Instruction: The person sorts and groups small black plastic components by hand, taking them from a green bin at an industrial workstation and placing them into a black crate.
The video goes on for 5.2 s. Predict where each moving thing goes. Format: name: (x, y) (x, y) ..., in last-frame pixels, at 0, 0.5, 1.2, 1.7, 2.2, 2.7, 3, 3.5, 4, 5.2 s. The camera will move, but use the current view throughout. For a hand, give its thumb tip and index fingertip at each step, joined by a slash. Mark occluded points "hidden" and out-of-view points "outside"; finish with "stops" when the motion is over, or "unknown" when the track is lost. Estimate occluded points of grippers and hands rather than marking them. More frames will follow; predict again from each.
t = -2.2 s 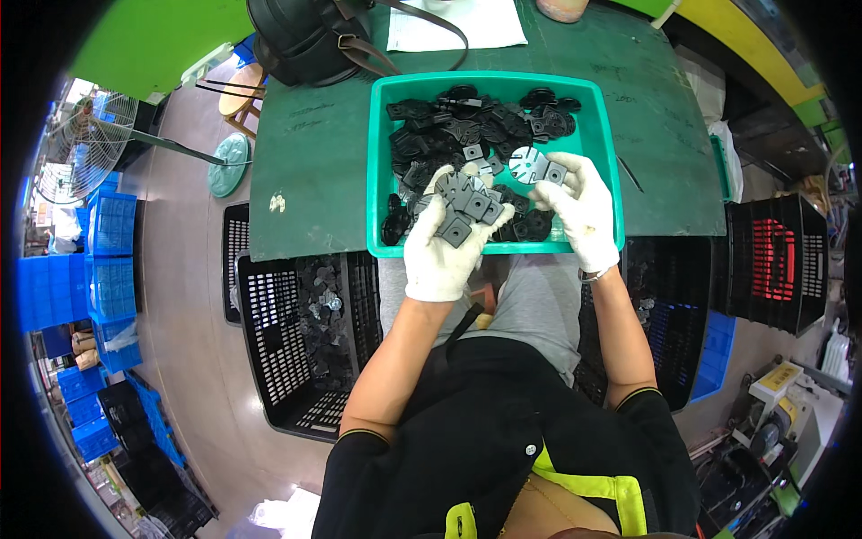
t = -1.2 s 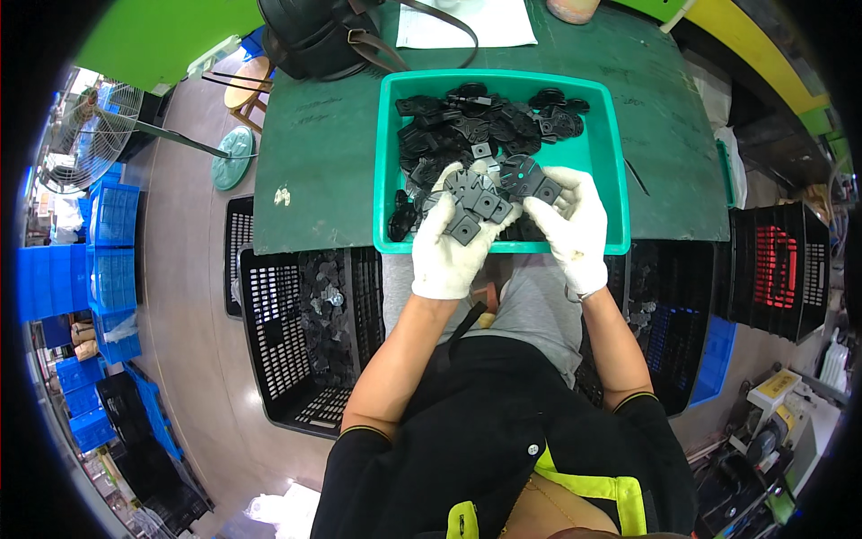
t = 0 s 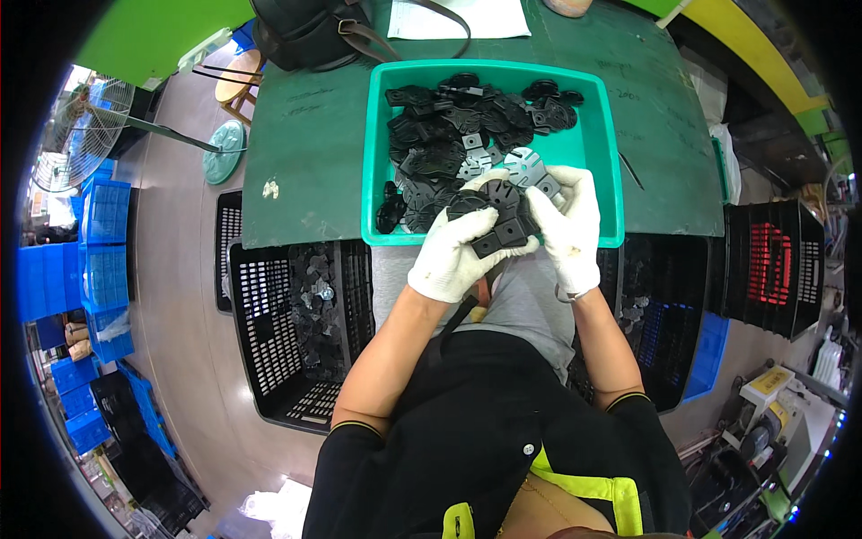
bunch of black plastic parts: (493, 217) (504, 220) (504, 221) (497, 222) (499, 223) (503, 210) (481, 206) (477, 214) (474, 222) (475, 225)
black round plastic part with square tab: (531, 172) (528, 175) (532, 185) (529, 182) (533, 183) (549, 164) (498, 200) hidden hidden hidden
left hand: (491, 213)/(502, 176) (505, 218)/(517, 183) (505, 221)/(518, 185) (493, 215)/(511, 183) (497, 219)/(512, 182) (487, 198)/(504, 170) (448, 195)/(493, 166) (487, 205)/(491, 161) (481, 213)/(493, 169) (484, 239)/(492, 192)
right hand: (530, 192)/(550, 169) (536, 165)/(519, 145) (534, 164)/(517, 154) (544, 165)/(516, 145) (562, 156)/(519, 149) (553, 176)/(562, 152) (492, 222)/(511, 189) (515, 199)/(533, 177) (506, 201)/(529, 166) (667, 265)/(673, 265)

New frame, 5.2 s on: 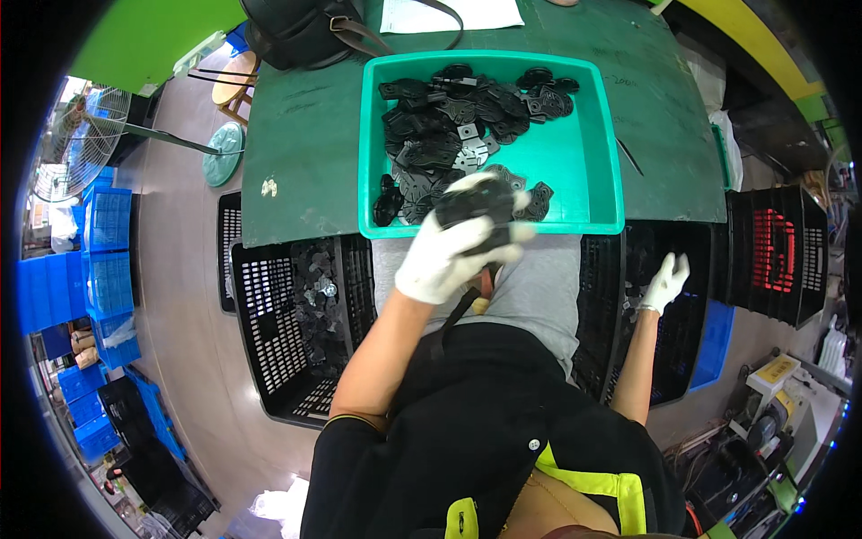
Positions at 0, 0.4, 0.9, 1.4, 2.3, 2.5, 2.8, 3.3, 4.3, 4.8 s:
bunch of black plastic parts: (475, 213) (321, 301) hidden hidden hidden hidden hidden hidden hidden hidden
bunch of black plastic parts: hidden (527, 205) (520, 205) (512, 188) (487, 180) (483, 177) (471, 181) (455, 180) (455, 181) (466, 171)
left hand: (485, 227)/(493, 180) (329, 302)/(326, 288) (352, 244)/(342, 227) (505, 211)/(511, 154) (446, 154)/(481, 139) (432, 149)/(482, 139) (459, 165)/(476, 144) (453, 162)/(463, 145) (435, 155)/(458, 131) (457, 167)/(456, 128)
right hand: (673, 255)/(680, 255) (562, 191)/(567, 178) (526, 189)/(534, 191) (524, 171)/(508, 163) (488, 201)/(501, 146) (496, 198)/(515, 147) (483, 203)/(496, 174) (504, 109)/(514, 85) (475, 201)/(474, 181) (557, 124)/(554, 105)

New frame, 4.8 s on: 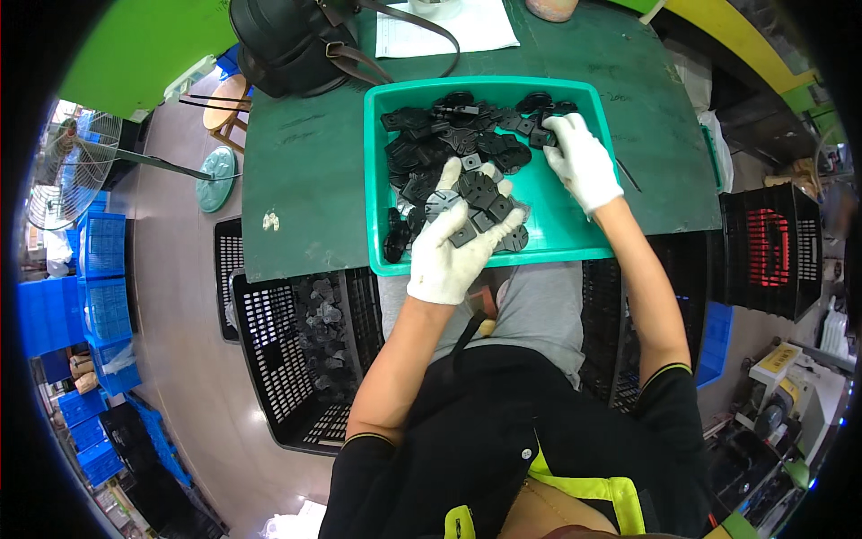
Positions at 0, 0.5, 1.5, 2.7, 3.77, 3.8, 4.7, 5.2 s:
black round plastic part with square tab: (544, 132) (520, 166) hidden hidden hidden hidden hidden hidden
black round plastic part with square tab: hidden hidden (537, 123) (487, 200) hidden hidden hidden hidden
black round plastic part with square tab: hidden hidden hidden (563, 134) (542, 147) (542, 147) hidden hidden
left hand: (463, 203)/(458, 160) (468, 217)/(453, 158) (456, 205)/(452, 160) (433, 209)/(438, 161) (439, 209)/(443, 162) (439, 209)/(443, 162) (433, 207)/(446, 162) (442, 211)/(441, 162)
right hand: (554, 147)/(550, 129) (529, 201)/(547, 170) (537, 147)/(545, 127) (492, 207)/(497, 186) (546, 172)/(564, 141) (545, 174)/(564, 142) (519, 154)/(521, 135) (504, 191)/(501, 176)

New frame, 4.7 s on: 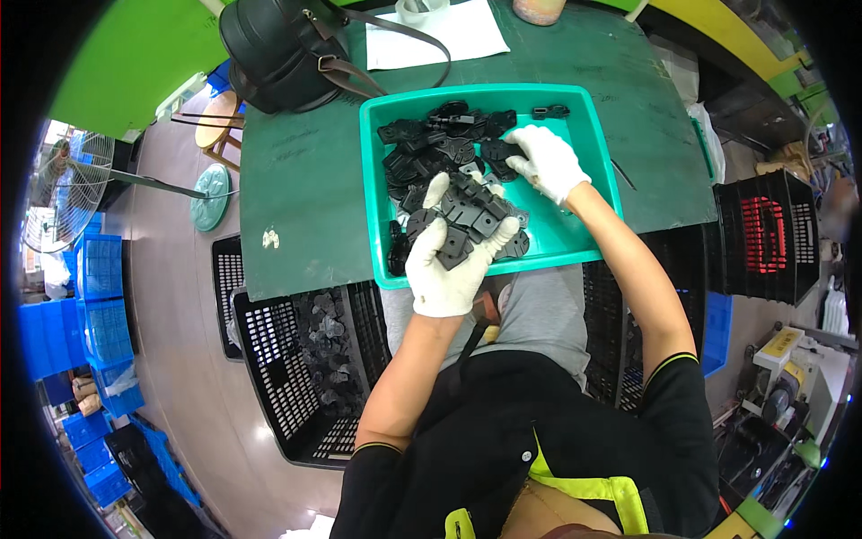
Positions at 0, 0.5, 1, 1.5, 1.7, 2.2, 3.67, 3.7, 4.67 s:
bunch of black plastic parts: (462, 218) (460, 216) (450, 223) (447, 227) (448, 225) (451, 227) (456, 229) (456, 228) (465, 218)
row of stacked black plastic parts: hidden hidden hidden (490, 218) (489, 217) (497, 209) (554, 186) (555, 186) (662, 248)
left hand: (434, 219)/(443, 174) (443, 222)/(438, 174) (449, 230)/(436, 174) (459, 248)/(449, 170) (463, 246)/(450, 172) (460, 244)/(456, 174) (463, 238)/(462, 183) (463, 234)/(460, 183) (420, 199)/(465, 181)
right hand: (512, 160)/(513, 141) (502, 199)/(498, 185) (482, 212)/(497, 181) (480, 240)/(495, 178) (481, 240)/(500, 175) (483, 229)/(511, 169) (585, 177)/(543, 158) (587, 176)/(543, 157) (665, 246)/(663, 240)

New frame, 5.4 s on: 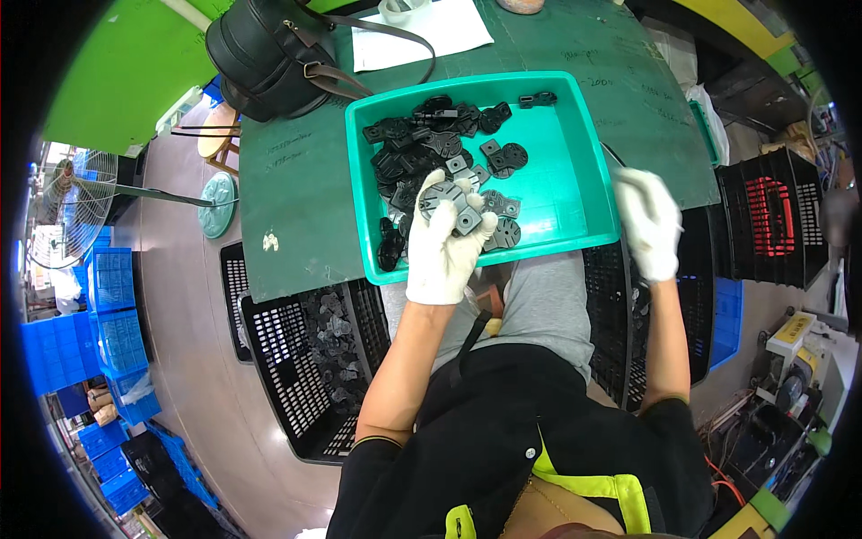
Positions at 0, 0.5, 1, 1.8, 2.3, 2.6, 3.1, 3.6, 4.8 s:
bunch of black plastic parts: (450, 208) (467, 204) (467, 203) (461, 208) (464, 212) (469, 214) (477, 215) (330, 323) hidden
black round plastic part with square tab: (502, 156) (525, 158) (528, 162) hidden hidden hidden hidden hidden hidden
black round plastic part with square tab: hidden hidden hidden (538, 165) (519, 167) (540, 161) (535, 184) (549, 194) (507, 157)
left hand: (448, 201)/(441, 173) (475, 212)/(462, 171) (469, 207)/(460, 172) (456, 205)/(450, 174) (466, 208)/(453, 172) (477, 210)/(463, 174) (513, 221)/(457, 178) (348, 319)/(325, 301) (450, 202)/(471, 185)
right hand: (631, 194)/(633, 173) (527, 169)/(525, 158) (548, 183)/(555, 149) (555, 166)/(543, 143) (519, 194)/(536, 165) (530, 190)/(538, 166) (528, 215)/(521, 197) (545, 222)/(541, 199) (517, 128)/(506, 115)

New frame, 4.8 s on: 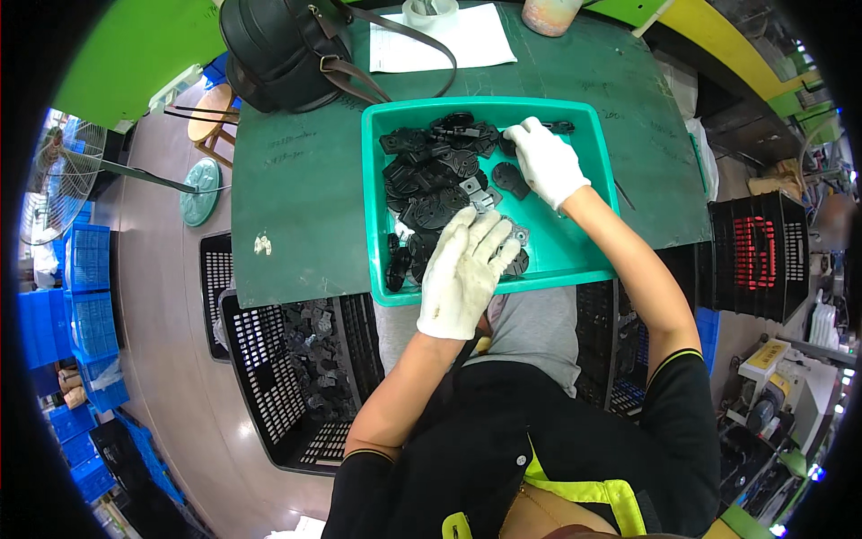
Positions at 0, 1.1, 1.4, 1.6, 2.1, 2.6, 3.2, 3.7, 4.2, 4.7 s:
black round plastic part with square tab: (509, 179) (482, 231) (480, 229) (480, 226) hidden hidden hidden hidden hidden hidden
black round plastic part with square tab: (509, 141) (511, 152) (520, 166) (499, 198) hidden hidden hidden hidden hidden hidden
black round plastic part with square tab: (558, 127) (558, 127) (558, 127) (558, 127) (550, 137) (543, 146) (497, 227) hidden hidden hidden
black round plastic part with square tab: hidden hidden hidden hidden hidden hidden (485, 140) (485, 140) (492, 147) (514, 189)
left hand: (458, 227)/(477, 208) (444, 222)/(467, 203) (435, 219)/(464, 201) (434, 219)/(467, 198) (465, 231)/(460, 192) (449, 227)/(461, 193) (433, 227)/(458, 189) (457, 232)/(455, 193) stops
right hand: (522, 151)/(513, 136) (529, 158)/(521, 142) (532, 182)/(524, 169) (520, 218)/(514, 204) (549, 138)/(546, 127) (548, 155)/(546, 136) (505, 250)/(513, 225) (494, 151)/(490, 123) (500, 155)/(504, 140) (533, 210)/(535, 190)

